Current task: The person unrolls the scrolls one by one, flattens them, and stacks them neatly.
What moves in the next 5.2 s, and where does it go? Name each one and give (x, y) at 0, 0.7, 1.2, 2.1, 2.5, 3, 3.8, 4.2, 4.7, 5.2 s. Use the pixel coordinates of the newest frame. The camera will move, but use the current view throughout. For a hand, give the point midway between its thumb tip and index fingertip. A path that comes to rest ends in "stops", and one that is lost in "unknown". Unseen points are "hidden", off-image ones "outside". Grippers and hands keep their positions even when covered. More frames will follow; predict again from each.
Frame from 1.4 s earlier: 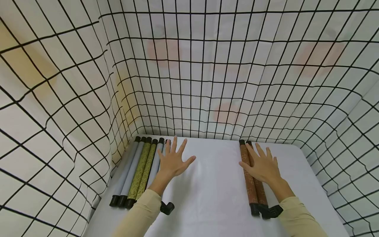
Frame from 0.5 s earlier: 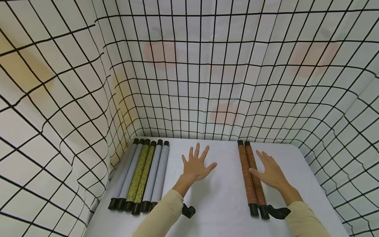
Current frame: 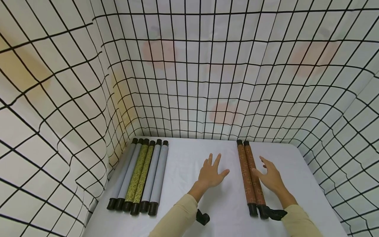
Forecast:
left hand: (226, 161) (237, 164) (245, 168) (246, 169) (246, 168) (244, 170) (243, 171) (238, 171) (236, 171) (234, 173)
right hand: (259, 162) (261, 175) (257, 173) (258, 171) (256, 170) (257, 171) (259, 171) (261, 171) (264, 172) (266, 173)

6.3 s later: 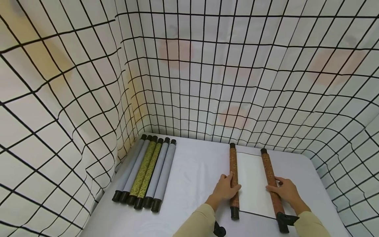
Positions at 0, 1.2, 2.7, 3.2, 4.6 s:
left hand: (238, 177) (234, 179) (228, 178) (227, 177) (222, 177)
right hand: (273, 180) (278, 179) (283, 182) (286, 183) (291, 183)

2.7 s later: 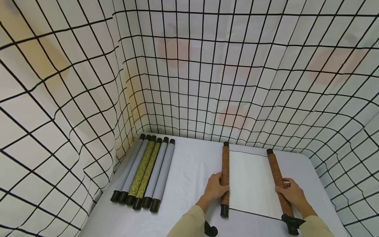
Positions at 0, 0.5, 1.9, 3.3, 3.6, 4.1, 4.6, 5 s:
left hand: (227, 178) (226, 177) (221, 177) (219, 178) (215, 177) stops
right hand: (282, 181) (285, 182) (290, 182) (297, 189) (297, 187) (298, 187) (302, 188) (303, 186)

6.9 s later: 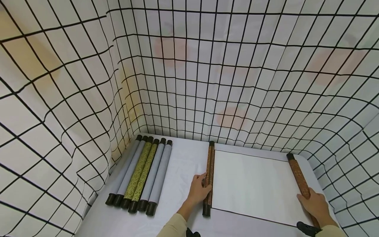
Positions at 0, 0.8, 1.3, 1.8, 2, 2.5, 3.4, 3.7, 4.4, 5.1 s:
left hand: (212, 178) (210, 177) (209, 178) (207, 177) (208, 177) (210, 179) (208, 179) (207, 179) (205, 176) (177, 157)
right hand: (308, 193) (311, 192) (313, 193) (315, 193) (317, 194) (317, 197) (323, 198) (323, 197) (322, 193) (288, 171)

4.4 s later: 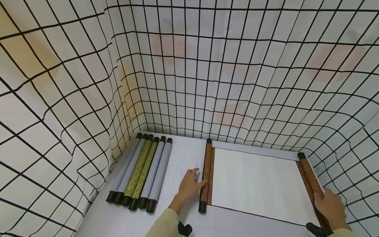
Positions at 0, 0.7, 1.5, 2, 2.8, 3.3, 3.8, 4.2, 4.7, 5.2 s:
light blue-gray scroll: (158, 170) (158, 170) (158, 170) (158, 170) (158, 170) (158, 170) (158, 168) (159, 167) (161, 166) (166, 164)
left hand: (205, 174) (177, 155) (158, 154) (154, 158) (155, 163) (153, 163) (154, 165) (154, 164) (157, 162) (166, 162)
right hand: (322, 191) (288, 169) (243, 157) (211, 157) (174, 176) (160, 182) (159, 181) (162, 172) (167, 173) (173, 170)

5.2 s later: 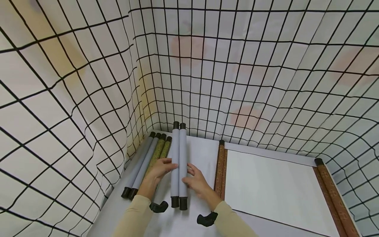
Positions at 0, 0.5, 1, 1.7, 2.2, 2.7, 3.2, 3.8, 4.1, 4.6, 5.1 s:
light blue-gray scroll: (179, 164) (196, 164) (209, 164) (221, 161) (222, 161) (226, 162) (227, 162) (229, 163) (230, 164) stops
left hand: (179, 161) (197, 162) (209, 161) (220, 159) stops
right hand: (187, 170) (204, 170) (215, 168) (227, 165) (229, 165) (234, 163) (237, 163) (241, 163) (245, 164) (247, 164) (252, 164)

